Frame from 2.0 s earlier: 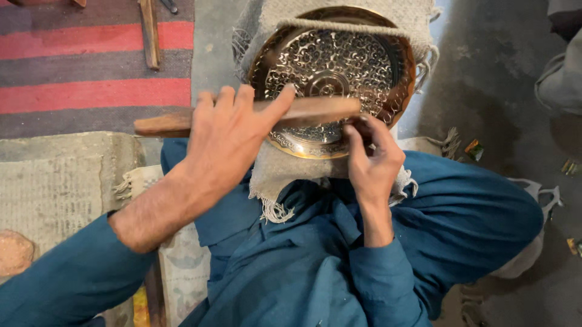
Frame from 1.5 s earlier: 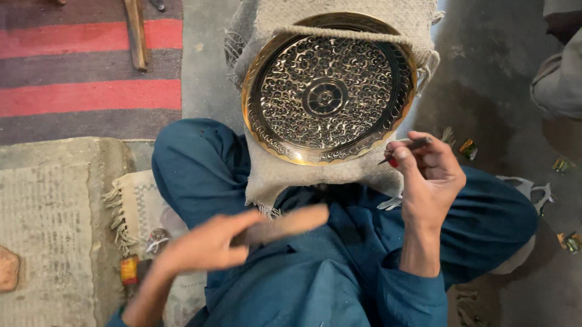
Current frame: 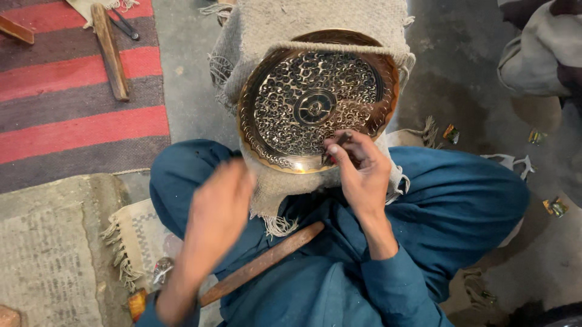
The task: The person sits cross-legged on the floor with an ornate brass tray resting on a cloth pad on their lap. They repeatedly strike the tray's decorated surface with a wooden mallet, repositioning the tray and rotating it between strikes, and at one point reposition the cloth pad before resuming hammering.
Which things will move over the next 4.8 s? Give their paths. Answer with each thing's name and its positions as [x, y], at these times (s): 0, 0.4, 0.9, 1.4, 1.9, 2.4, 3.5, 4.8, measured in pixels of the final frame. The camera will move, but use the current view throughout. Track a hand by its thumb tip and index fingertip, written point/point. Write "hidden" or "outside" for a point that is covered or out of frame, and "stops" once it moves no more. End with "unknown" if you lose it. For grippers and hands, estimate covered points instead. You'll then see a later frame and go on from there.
wooden mallet stick: [262, 263] [248, 271] [251, 142] [265, 131] [252, 132] [237, 134] [256, 127] [273, 126]
small metal chisel: [335, 148] [336, 147] [335, 140] [336, 140] [335, 143] [333, 143] [335, 141] [337, 136]
left hand: [252, 189]/[245, 177] [260, 285]/[262, 258] [245, 159]/[254, 118] [251, 135]/[291, 95] [248, 138]/[285, 98] [244, 134]/[284, 90] [253, 135]/[289, 89] [245, 140]/[286, 93]

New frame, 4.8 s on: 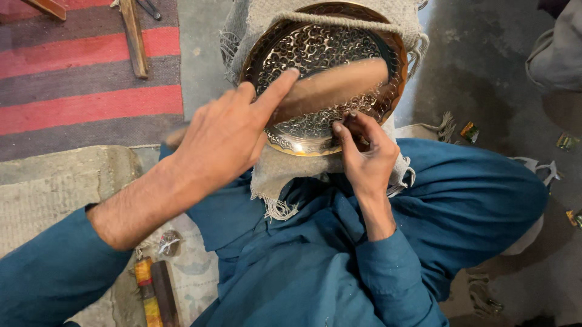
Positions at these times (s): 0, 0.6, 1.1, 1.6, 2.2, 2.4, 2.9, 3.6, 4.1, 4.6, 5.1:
wooden mallet stick: [276, 104] [248, 118] [278, 99] [274, 93] [263, 118] [284, 97] [251, 117] [256, 113] [266, 108] [243, 122] [261, 114]
small metal chisel: [346, 124] [346, 131] [342, 124] [344, 122] [349, 122] [349, 121] [350, 125] [350, 125] [350, 119] stops
left hand: [251, 119]/[293, 73] [252, 123]/[290, 76] [244, 117]/[290, 73] [251, 116]/[292, 66] [251, 137]/[278, 88] [260, 132]/[287, 72] [252, 124]/[292, 74] [255, 123]/[289, 73] [253, 121]/[291, 70] [251, 125]/[286, 81] [251, 129]/[279, 79]
right hand: [339, 126]/[348, 116] [338, 128]/[346, 118] [337, 127]/[344, 114] [338, 126]/[347, 114] [342, 125]/[352, 114] [341, 125]/[351, 113] [342, 124]/[351, 113] [342, 124]/[351, 113] [344, 122]/[353, 109] stops

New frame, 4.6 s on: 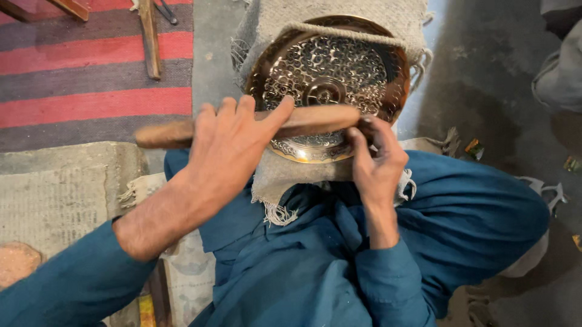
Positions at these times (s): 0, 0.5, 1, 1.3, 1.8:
wooden mallet stick: [247, 126] [265, 119] [287, 114] [262, 126] [279, 113]
left hand: [255, 130]/[292, 89] [255, 134]/[285, 86] [261, 139]/[296, 86] [257, 134]/[293, 90] [258, 135]/[291, 90]

